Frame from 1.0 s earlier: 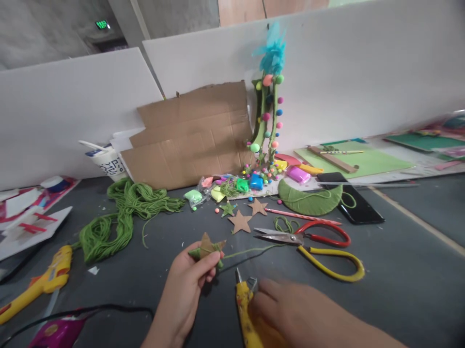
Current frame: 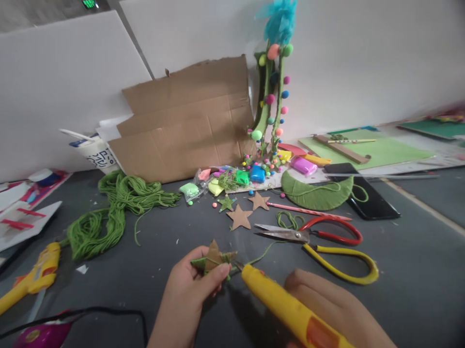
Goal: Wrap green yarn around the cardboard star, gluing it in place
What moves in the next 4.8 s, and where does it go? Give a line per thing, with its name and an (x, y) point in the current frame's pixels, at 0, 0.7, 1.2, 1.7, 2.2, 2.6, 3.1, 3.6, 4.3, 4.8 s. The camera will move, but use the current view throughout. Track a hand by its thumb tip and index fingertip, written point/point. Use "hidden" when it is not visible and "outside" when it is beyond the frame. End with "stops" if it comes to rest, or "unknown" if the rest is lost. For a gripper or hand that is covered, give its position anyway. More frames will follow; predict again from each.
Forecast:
yellow hot glue gun: (294, 311) (289, 311) (288, 309) (288, 309) (292, 307) (293, 308) (293, 294) (241, 340) (230, 337) (230, 337)
strand of green yarn: (258, 258) (258, 258) (258, 258) (258, 258) (258, 258) (258, 258) (258, 258) (258, 258) (229, 268) (232, 266)
left hand: (229, 263)/(224, 267) (232, 266)/(228, 267) (232, 266)/(226, 271) (232, 265)/(226, 271) (230, 264)/(223, 270) (230, 264)/(223, 269) (226, 257)/(222, 260) (222, 256)/(219, 254) (223, 261)/(220, 256) (229, 268)/(223, 265)
right hand: (281, 323)/(295, 326) (278, 313)/(303, 335) (275, 317)/(302, 334) (275, 309)/(299, 328) (280, 307)/(302, 328) (281, 305)/(301, 323) (279, 303)/(295, 313) (262, 341)/(259, 340) (234, 269)/(231, 274) (243, 274)/(238, 287)

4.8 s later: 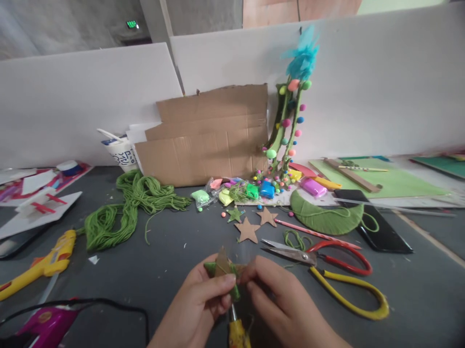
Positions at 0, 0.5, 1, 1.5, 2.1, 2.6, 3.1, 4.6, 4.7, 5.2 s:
cardboard star partly wrapped in green yarn: (223, 268) (229, 278) (242, 298) (236, 287) (227, 273) (232, 285) (243, 303) (234, 299) (239, 308) (239, 305)
strand of green yarn: (241, 276) (247, 279) (253, 284) (251, 287) (246, 285) (251, 289) (258, 292) (254, 304) (258, 311) (253, 296)
left hand: (241, 276)/(234, 272) (245, 288)/(241, 285) (258, 315)/(249, 310) (247, 298)/(240, 300) (242, 282)/(235, 283) (248, 299)/(242, 295) (260, 326)/(249, 314) (252, 322)/(247, 308) (258, 337)/(249, 322) (251, 325)/(247, 326)
right hand: (252, 285)/(246, 297) (249, 284)/(244, 292) (258, 285)/(262, 299) (258, 283)/(260, 298) (254, 291)/(249, 307) (254, 286)/(249, 300) (266, 291)/(268, 306) (262, 299)/(260, 313) (267, 304)/(264, 318) (264, 296)/(263, 310)

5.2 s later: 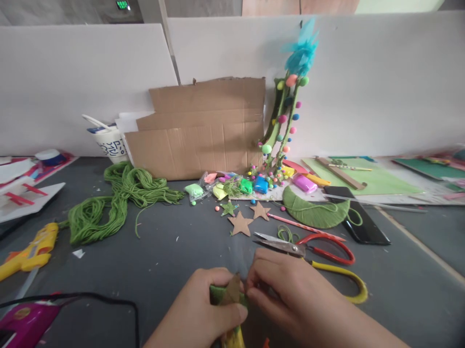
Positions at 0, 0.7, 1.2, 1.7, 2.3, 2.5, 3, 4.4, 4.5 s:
cardboard star partly wrapped in green yarn: (230, 295) (222, 273) (228, 294) (235, 307) (220, 277) (222, 278) (228, 296) (226, 291) (226, 293)
strand of green yarn: (245, 286) (244, 276) (249, 297) (252, 306) (243, 280) (244, 277) (250, 295) (249, 286) (249, 290)
left hand: (242, 313)/(238, 314) (244, 278)/(236, 279) (246, 317)/(240, 303) (248, 339)/(241, 326) (243, 283)/(233, 282) (242, 284)/(231, 281) (247, 318)/(241, 304) (248, 300)/(238, 291) (249, 305)/(238, 293)
right hand: (256, 285)/(254, 298) (253, 280)/(252, 298) (256, 292)/(253, 309) (259, 295)/(264, 318) (253, 284)/(249, 305) (252, 284)/(257, 307) (259, 293)/(256, 307) (260, 293)/(259, 314) (259, 294)/(254, 312)

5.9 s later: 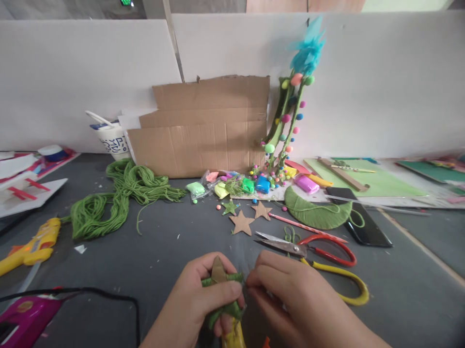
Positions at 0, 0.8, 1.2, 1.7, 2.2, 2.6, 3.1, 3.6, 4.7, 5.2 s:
cardboard star partly wrapped in green yarn: (221, 283) (237, 314) (234, 302) (225, 288) (227, 301) (236, 313) (227, 291) (226, 293) (239, 319) (240, 312)
strand of green yarn: (246, 281) (257, 309) (255, 303) (248, 283) (253, 304) (256, 314) (250, 285) (249, 286) (260, 327) (251, 307)
left hand: (243, 283)/(232, 282) (249, 345)/(245, 327) (254, 325)/(248, 310) (247, 290)/(238, 284) (247, 316)/(242, 303) (244, 338)/(244, 329) (248, 286)/(238, 282) (246, 291)/(236, 286) outside/(246, 336) (261, 342)/(250, 327)
right hand: (256, 287)/(251, 305) (260, 302)/(262, 318) (260, 292)/(263, 312) (261, 290)/(266, 314) (266, 297)/(259, 313) (264, 308)/(268, 325) (262, 296)/(267, 316) (262, 298)/(270, 318) (269, 324)/(264, 337) (259, 302)/(269, 319)

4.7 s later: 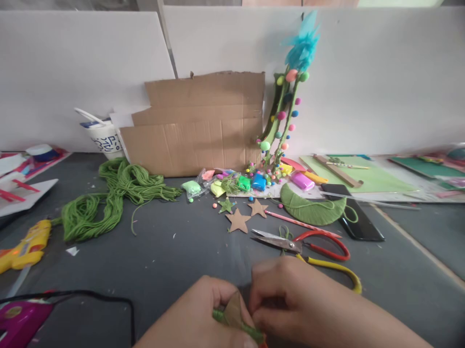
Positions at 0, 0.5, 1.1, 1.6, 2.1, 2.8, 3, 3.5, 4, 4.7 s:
cardboard star partly wrapped in green yarn: (235, 317) (236, 310) (237, 317) (226, 293) (211, 278) (215, 283) (215, 283) (215, 283) (210, 287) (215, 297)
strand of green yarn: (255, 324) (246, 305) (247, 307) (241, 291) (234, 278) (236, 275) (237, 274) (238, 276) (235, 281) (239, 286)
left hand: outside/(241, 334) (256, 339)/(245, 324) outside/(257, 330) (249, 289)/(237, 285) (232, 266)/(224, 266) (234, 273)/(227, 268) (233, 268)/(225, 265) (233, 271)/(227, 267) (233, 278)/(227, 275) (244, 292)/(232, 289)
right hand: (264, 320)/(258, 334) (254, 300)/(264, 316) (258, 311)/(267, 320) (252, 304)/(251, 320) (245, 280)/(239, 280) (250, 286)/(245, 298) (252, 283)/(249, 299) (254, 284)/(251, 302) (241, 283)/(239, 304) (246, 292)/(239, 315)

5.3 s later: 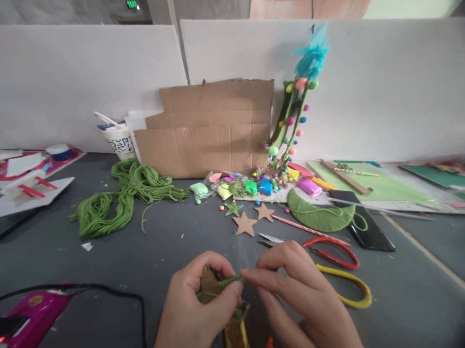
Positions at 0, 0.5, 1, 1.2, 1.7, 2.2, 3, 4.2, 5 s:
cardboard star partly wrapped in green yarn: (217, 290) (220, 291) (224, 295) (229, 304) (235, 311) (230, 306) (228, 295) (225, 315) (240, 284)
strand of green yarn: (245, 276) (254, 267) (251, 277) (286, 256) (286, 256) (286, 256) (247, 283) (247, 294) (255, 270)
left hand: (239, 283)/(233, 286) (240, 290)/(236, 288) (252, 300)/(242, 292) (251, 329)/(243, 310) outside/(254, 329) (251, 335)/(252, 319) (237, 274)/(238, 278) (241, 289)/(236, 287) (241, 268)/(249, 266)
right hand: (264, 286)/(242, 278) (262, 289)/(243, 282) (255, 284)/(244, 285) (254, 308)/(245, 305) (254, 322)/(248, 325) (253, 311)/(247, 309) (246, 278)/(249, 288) (240, 294)/(246, 302) (249, 280)/(254, 285)

